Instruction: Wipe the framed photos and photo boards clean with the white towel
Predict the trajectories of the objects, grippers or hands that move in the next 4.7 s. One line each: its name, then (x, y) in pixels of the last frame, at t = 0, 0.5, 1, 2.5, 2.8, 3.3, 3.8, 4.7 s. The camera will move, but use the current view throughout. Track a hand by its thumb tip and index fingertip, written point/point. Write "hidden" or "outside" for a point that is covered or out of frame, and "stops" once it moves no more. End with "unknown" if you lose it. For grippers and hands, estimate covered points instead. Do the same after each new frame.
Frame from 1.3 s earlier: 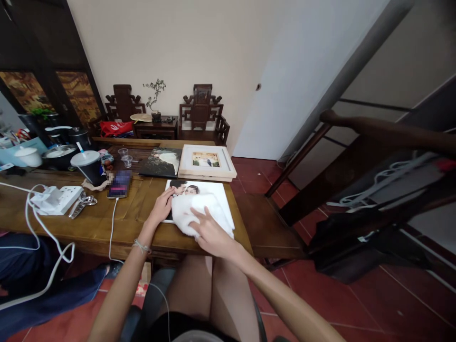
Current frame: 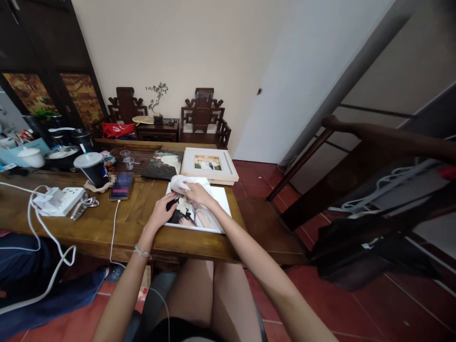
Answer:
white towel: (191, 187) (204, 199) (219, 212) (212, 212) (214, 197) (201, 210) (202, 220) (203, 219)

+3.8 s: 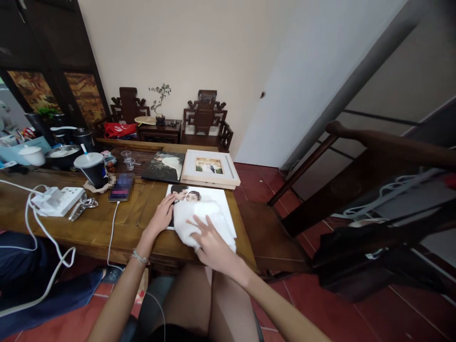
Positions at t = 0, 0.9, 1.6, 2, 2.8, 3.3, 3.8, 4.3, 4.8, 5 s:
white towel: (202, 224) (203, 223) (193, 191) (230, 236) (224, 236) (219, 192) (222, 236) (216, 193) (221, 231) (218, 200)
right hand: (199, 244)/(188, 237) (202, 240)/(195, 238) (187, 194)/(185, 195) (235, 260)/(224, 259) (230, 253)/(216, 248) (221, 201)/(209, 198) (231, 261)/(214, 259) (218, 202)/(206, 201) (236, 253)/(211, 250) (222, 215)/(206, 210)

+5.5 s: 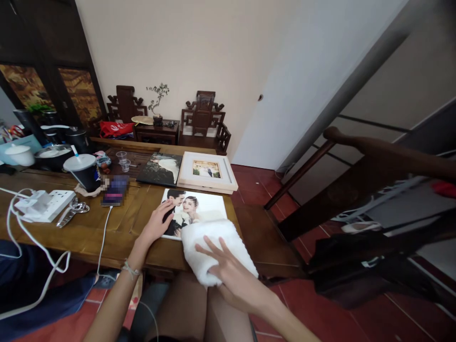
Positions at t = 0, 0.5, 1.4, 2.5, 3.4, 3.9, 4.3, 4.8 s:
white towel: (216, 252) (203, 199) (188, 217) hidden (217, 202) (221, 243) (216, 205) (217, 226)
left hand: (173, 213)/(177, 205) (173, 213)/(177, 204) (161, 202)/(165, 193) (174, 214)/(178, 209) stops
right hand: (226, 282)/(206, 280) (197, 213)/(187, 206) (183, 239)/(170, 233) unknown

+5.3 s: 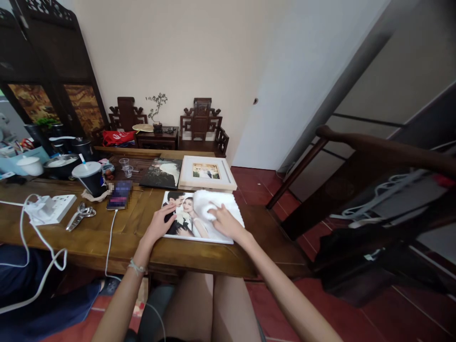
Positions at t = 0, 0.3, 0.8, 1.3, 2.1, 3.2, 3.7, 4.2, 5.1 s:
white towel: (217, 208) (222, 238) (222, 217) (217, 203) (213, 207) (214, 223) (217, 205) (218, 246) (226, 250)
right hand: (217, 222)/(205, 219) (234, 258)/(215, 254) (226, 232)/(212, 228) (219, 214)/(208, 214) (218, 218)/(204, 216) (217, 244)/(202, 241) (217, 221)/(204, 217) (232, 269)/(211, 265) (238, 274)/(217, 273)

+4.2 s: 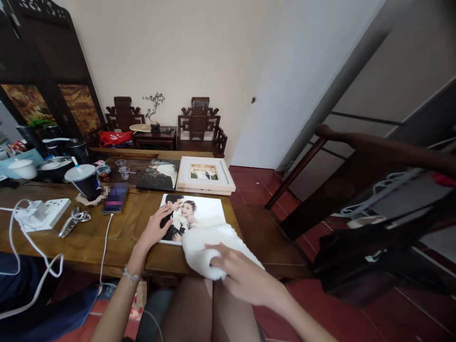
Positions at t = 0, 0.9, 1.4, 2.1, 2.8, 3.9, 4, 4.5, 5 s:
white towel: (217, 251) (225, 255) (221, 242) (217, 226) (216, 247) (203, 205) (202, 210) (219, 230) (186, 228)
left hand: (173, 219)/(175, 210) (174, 218)/(175, 210) (174, 220)/(176, 209) (174, 220)/(176, 209) (174, 219)/(176, 209) (173, 219)/(175, 210) (172, 218)/(175, 209) (171, 217)/(175, 209) (162, 211)/(167, 202)
right hand: (231, 276)/(210, 272) (238, 281)/(216, 280) unknown

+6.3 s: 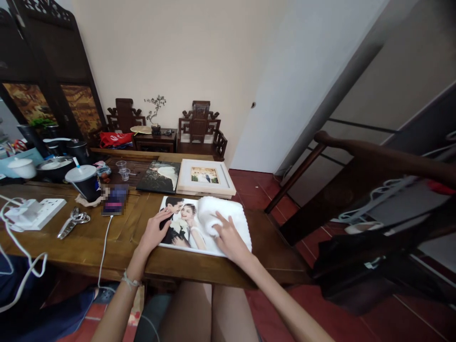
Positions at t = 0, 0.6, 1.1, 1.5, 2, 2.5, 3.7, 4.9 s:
white towel: (222, 219) (216, 211) (217, 254) (217, 213) (219, 247) (218, 219) (222, 254) (216, 211)
right hand: (222, 238)/(210, 234) (216, 227)/(205, 223) (228, 283)/(211, 278) (217, 228)/(206, 225) (231, 273)/(214, 272) (217, 238)/(205, 233) (237, 287)/(217, 284) (213, 228)/(202, 223)

